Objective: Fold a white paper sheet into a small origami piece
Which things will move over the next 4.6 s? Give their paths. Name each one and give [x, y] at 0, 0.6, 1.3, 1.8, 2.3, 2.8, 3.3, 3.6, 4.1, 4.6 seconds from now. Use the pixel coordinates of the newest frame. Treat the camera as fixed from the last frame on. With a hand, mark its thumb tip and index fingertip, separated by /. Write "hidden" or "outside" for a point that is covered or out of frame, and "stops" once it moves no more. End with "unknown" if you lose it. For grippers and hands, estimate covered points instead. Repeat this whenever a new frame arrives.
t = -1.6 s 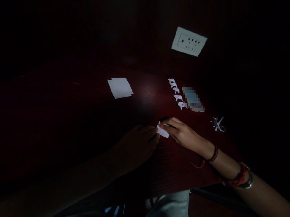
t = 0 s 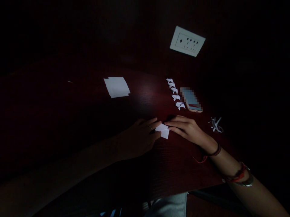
white origami paper sheet: [163, 131] [163, 130] [165, 130] [164, 131] [164, 131] [164, 132] [152, 126] [158, 128] [163, 122] [160, 125]
left hand: [154, 141]/[161, 135] [153, 141]/[161, 135] [155, 140]/[164, 131] [156, 141]/[164, 132] [155, 141]/[163, 131] [154, 143]/[159, 137] [145, 124]/[146, 122] [148, 125]/[153, 123] [157, 122]/[156, 114] [150, 125]/[155, 124]
right hand: [172, 130]/[165, 125] [171, 130]/[165, 128] [174, 131]/[167, 127] [171, 129]/[161, 125] [176, 129]/[166, 126] [176, 133]/[167, 131] [159, 133]/[153, 116] [157, 127]/[155, 111] [166, 120]/[159, 106] [166, 119]/[159, 111]

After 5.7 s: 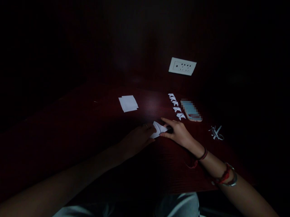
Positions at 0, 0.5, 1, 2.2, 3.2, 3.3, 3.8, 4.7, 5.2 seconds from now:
white origami paper sheet: [158, 129] [157, 128] [158, 129] [160, 135] [157, 134] [157, 135] [158, 136] [160, 138] [160, 139]
left hand: [154, 139]/[156, 134] [147, 129]/[156, 122] [147, 133]/[150, 131] [153, 132]/[156, 119] [153, 132]/[153, 114] [153, 132]/[154, 114] [155, 134]/[158, 118] stops
right hand: [161, 135]/[161, 118] [168, 126]/[163, 118] [169, 126]/[165, 121] [164, 129]/[162, 120] [162, 130]/[160, 122] [161, 130]/[159, 123] [163, 129]/[160, 125] [162, 127]/[164, 117] [162, 129]/[158, 127]

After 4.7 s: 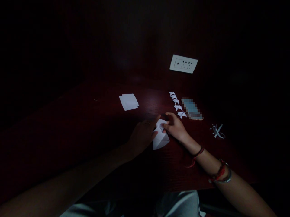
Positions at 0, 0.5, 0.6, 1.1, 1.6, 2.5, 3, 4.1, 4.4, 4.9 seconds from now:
white origami paper sheet: [161, 135] [160, 136] [160, 137] [163, 139] [160, 137] [156, 138] [157, 140] [161, 135] [163, 136] [157, 130]
left hand: [156, 131]/[160, 117] [157, 131]/[158, 117] [156, 131]/[158, 120] [156, 132]/[154, 131] [156, 129]/[157, 129] [157, 130]/[157, 130] [157, 130]/[157, 132] [152, 132]/[159, 126] [148, 135]/[157, 134] [152, 134]/[154, 136]
right hand: [163, 125]/[164, 114] [163, 127]/[158, 125] [163, 127]/[158, 126] [162, 130]/[158, 126] [161, 127]/[158, 126] [161, 128]/[159, 130] [161, 127]/[159, 129] [163, 129]/[163, 124] [166, 126]/[165, 119] [164, 130]/[162, 117]

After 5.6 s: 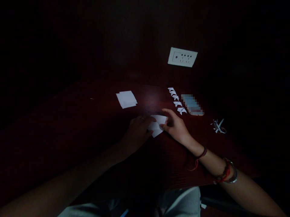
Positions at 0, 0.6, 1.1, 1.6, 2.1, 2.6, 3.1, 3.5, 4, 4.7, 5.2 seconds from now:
white origami paper sheet: [157, 125] [158, 127] [156, 129] [155, 129] [156, 126] [157, 124] [156, 126] [159, 127] [158, 128] [157, 130] [153, 135]
left hand: [151, 130]/[156, 122] [152, 130]/[158, 119] [151, 127]/[154, 124] [151, 126]/[153, 128] [154, 126]/[155, 124] [154, 125]/[154, 125] [153, 126]/[154, 123] [156, 126]/[154, 120] [154, 122]/[156, 124] [155, 126]/[154, 128] [151, 128]/[146, 127]
right hand: [162, 125]/[162, 111] [161, 125]/[160, 114] [160, 127]/[156, 125] [160, 128]/[156, 125] [160, 126]/[158, 127] [159, 126]/[158, 125] [159, 126]/[156, 126] [162, 124]/[159, 127] [162, 123]/[160, 125] [163, 126]/[160, 128] [159, 127]/[156, 128]

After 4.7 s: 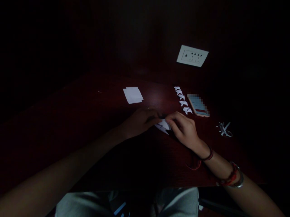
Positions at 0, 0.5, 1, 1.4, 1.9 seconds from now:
white origami paper sheet: [163, 125] [158, 130] [160, 126] stops
left hand: [162, 121]/[160, 123] [156, 123]/[152, 121] [156, 126]/[159, 121] [155, 126]/[156, 126] [160, 123]/[161, 121]
right hand: [169, 121]/[166, 123] [165, 123]/[161, 124] stops

